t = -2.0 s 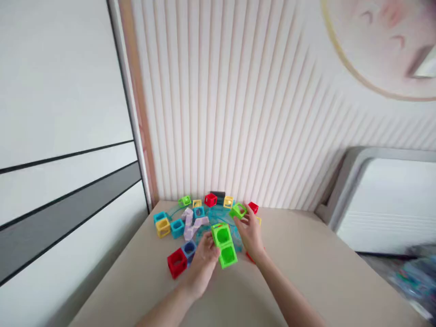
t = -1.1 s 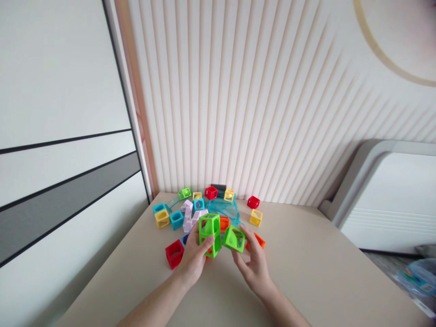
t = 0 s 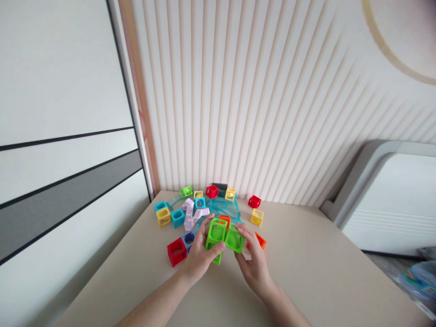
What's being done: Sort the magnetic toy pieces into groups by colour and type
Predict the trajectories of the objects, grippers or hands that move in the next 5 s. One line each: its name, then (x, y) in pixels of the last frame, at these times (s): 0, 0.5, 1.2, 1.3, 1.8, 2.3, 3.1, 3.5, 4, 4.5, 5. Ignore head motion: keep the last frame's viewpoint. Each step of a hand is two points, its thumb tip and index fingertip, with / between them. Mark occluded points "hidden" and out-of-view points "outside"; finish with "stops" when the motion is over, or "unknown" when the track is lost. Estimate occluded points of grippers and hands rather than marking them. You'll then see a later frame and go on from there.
joined pair of green magnetic cubes: (217, 239) (217, 241) (212, 238) (212, 237) (228, 230) (216, 236) (229, 226) (243, 217) (230, 223) (230, 225) (221, 222)
green magnetic cube: (235, 240) (236, 242) (231, 236) (230, 233) (246, 229) (233, 238) (246, 226) (260, 217) (247, 220) (247, 222) (236, 214)
green magnetic cube: (186, 191) (186, 191) (186, 191) (186, 191) (186, 191) (187, 192) (188, 178) (216, 226) (225, 257) (227, 262) (220, 253)
left hand: (223, 241)/(214, 215) (226, 246)/(217, 217) (222, 245)/(209, 215) (221, 244)/(209, 216) (200, 193)/(201, 189) (188, 191)/(184, 192) (189, 180)/(181, 174) (212, 223)/(212, 212) (221, 251)/(226, 249) (222, 254)/(226, 252) (217, 245)/(222, 237)
right hand: (238, 247)/(237, 231) (237, 248)/(235, 233) (234, 255)/(245, 227) (229, 260)/(241, 227) (235, 245)/(256, 221) (229, 258)/(244, 230) (237, 242)/(255, 219) (251, 226)/(263, 211) (242, 235)/(250, 213) (240, 238)/(250, 216) (245, 238)/(247, 219)

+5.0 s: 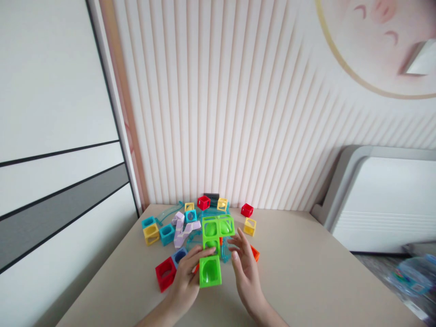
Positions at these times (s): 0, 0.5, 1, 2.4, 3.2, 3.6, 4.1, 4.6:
joined pair of green magnetic cubes: (211, 235) (202, 231) (201, 230) (204, 229) (218, 243) (206, 257) (206, 288) (208, 304)
green magnetic cube: (226, 226) (214, 218) (212, 214) (217, 217) (238, 239) (226, 256) (230, 276) (231, 291)
green magnetic cube: (210, 271) (212, 265) (214, 264) (234, 244) (233, 261) (225, 272) (219, 255) (218, 263)
left hand: (207, 263)/(213, 252) (203, 259)/(211, 247) (209, 266)/(209, 245) (205, 261)/(206, 245) (207, 267)/(206, 247) (217, 272)/(211, 246) (207, 284)/(208, 276) (205, 286)/(210, 297)
right hand: (236, 252)/(238, 231) (205, 285)/(208, 254) (216, 279)/(218, 258) (239, 242)/(230, 252) (235, 247)/(226, 239) (225, 278)/(224, 245) (222, 277)/(221, 252) (226, 274)/(217, 262)

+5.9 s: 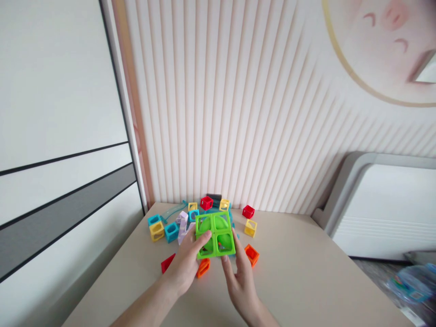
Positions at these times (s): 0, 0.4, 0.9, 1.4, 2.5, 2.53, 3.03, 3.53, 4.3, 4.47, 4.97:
joined pair of green magnetic cubes: (205, 236) (220, 234) (216, 205) (213, 198) (216, 203) (218, 205) (225, 208) (225, 210) (215, 205) (214, 209) (221, 215)
green magnetic cube: (222, 223) (239, 221) (229, 192) (223, 184) (232, 195) (235, 196) (241, 204) (242, 206) (229, 199) (230, 203) (237, 211)
green magnetic cube: (225, 243) (241, 243) (244, 219) (229, 199) (233, 212) (235, 214) (239, 223) (238, 224) (231, 217) (231, 222) (235, 231)
left hand: (212, 229)/(210, 216) (226, 229)/(222, 217) (222, 198)/(218, 194) (221, 193)/(215, 189) (227, 206)/(224, 197) (229, 209)/(226, 198) (236, 209)/(226, 195) (237, 215)/(230, 203) (219, 199)/(213, 194) (223, 202)/(217, 197) (232, 211)/(225, 205)
right hand: (226, 256)/(232, 232) (239, 241)/(240, 218) (238, 221)/(251, 203) (230, 211)/(235, 189) (250, 217)/(250, 199) (252, 214)/(253, 194) (245, 207)/(239, 196) (243, 208)/(239, 201) (239, 209)/(239, 193) (247, 209)/(246, 190) (246, 211)/(242, 192)

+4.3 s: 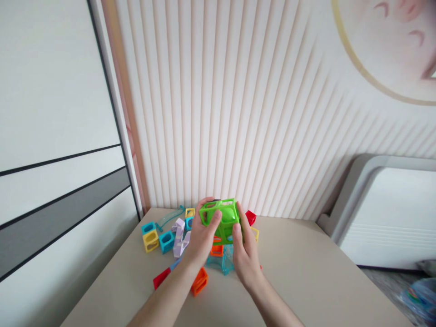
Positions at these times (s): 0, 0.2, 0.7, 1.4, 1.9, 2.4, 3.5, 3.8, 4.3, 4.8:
joined pair of green magnetic cubes: (211, 219) (211, 224) (219, 232) (251, 224) (279, 222) (280, 213) (282, 222) stops
green magnetic cube: (228, 212) (229, 218) (237, 227) (269, 227) (291, 222) (292, 211) (294, 220) stops
green magnetic cube: (230, 234) (230, 242) (236, 253) (262, 241) (289, 230) (290, 219) (292, 227) stops
orange magnetic cube: (250, 274) (250, 274) (250, 274) (250, 274) (250, 274) (250, 274) (250, 274) (251, 276) (241, 292) (228, 286)
left hand: (217, 210)/(211, 202) (221, 213)/(215, 206) (232, 224)/(224, 215) (233, 240)/(230, 232) (222, 287)/(233, 294) (228, 297)/(237, 308) outside outside (236, 303)/(235, 265) (227, 288)/(230, 266)
right hand: (240, 221)/(240, 201) (249, 221)/(247, 198) (247, 223)/(243, 200) (264, 232)/(266, 216) (290, 230)/(288, 219) (276, 221)/(280, 209) (250, 270)/(246, 252) (246, 275)/(242, 252) (241, 288)/(237, 265) (249, 251)/(247, 235)

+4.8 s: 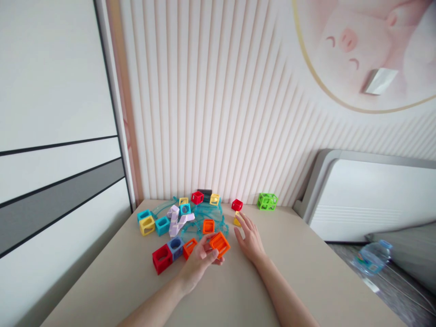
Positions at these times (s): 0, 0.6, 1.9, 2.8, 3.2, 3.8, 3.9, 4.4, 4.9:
orange magnetic cube: (219, 244) (216, 244) (207, 234) (208, 233) (205, 231) (179, 217) (179, 217) (182, 217) (195, 223)
orange magnetic cube: (208, 226) (208, 226) (223, 223) (225, 235) (219, 237) (188, 228) (189, 229) (191, 227) (208, 230)
orange magnetic cube: (189, 249) (189, 249) hidden hidden hidden (193, 254) (196, 254) (204, 246) (221, 239)
yellow magnetic cube: (237, 220) (243, 231) stops
left hand: (217, 249)/(220, 237) (216, 252)/(215, 235) (207, 240)/(202, 225) (205, 238)/(203, 222) (203, 235)/(201, 219) (178, 221)/(180, 210) (178, 220)/(180, 210) (176, 219)/(181, 212) (193, 228)/(192, 213)
right hand: (236, 228)/(234, 216) (242, 230)/(240, 224) (222, 225)/(224, 228) (228, 232)/(226, 224) (217, 247)/(220, 223) (194, 274)/(192, 255) (196, 272)/(196, 257) (206, 247)/(207, 246) (219, 231)/(216, 235)

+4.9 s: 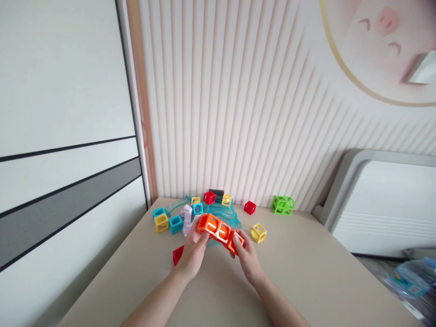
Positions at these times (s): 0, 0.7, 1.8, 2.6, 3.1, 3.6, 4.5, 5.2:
orange magnetic cube: (209, 224) (208, 222) (225, 214) (230, 234) (232, 240) (233, 252) (219, 216) (221, 215)
orange magnetic cube: (223, 233) (218, 234) (224, 230) (225, 249) (223, 240) (224, 246) (222, 231) (223, 231)
orange magnetic cube: (235, 243) (229, 246) (224, 247) (222, 263) (219, 242) (221, 244) (225, 249) (225, 248)
left hand: (207, 229)/(206, 214) (209, 232)/(216, 222) (220, 237)/(219, 226) (224, 244)/(224, 231) (223, 249)/(224, 232) (222, 259)/(224, 237) (221, 238)/(217, 222) (222, 240)/(221, 229)
right hand: (234, 234)/(230, 238) (226, 246)/(227, 226) (229, 238)/(222, 231) (231, 245)/(229, 227) (232, 254)/(229, 233) (229, 259)/(231, 235) (229, 238)/(221, 229) (229, 237)/(222, 230)

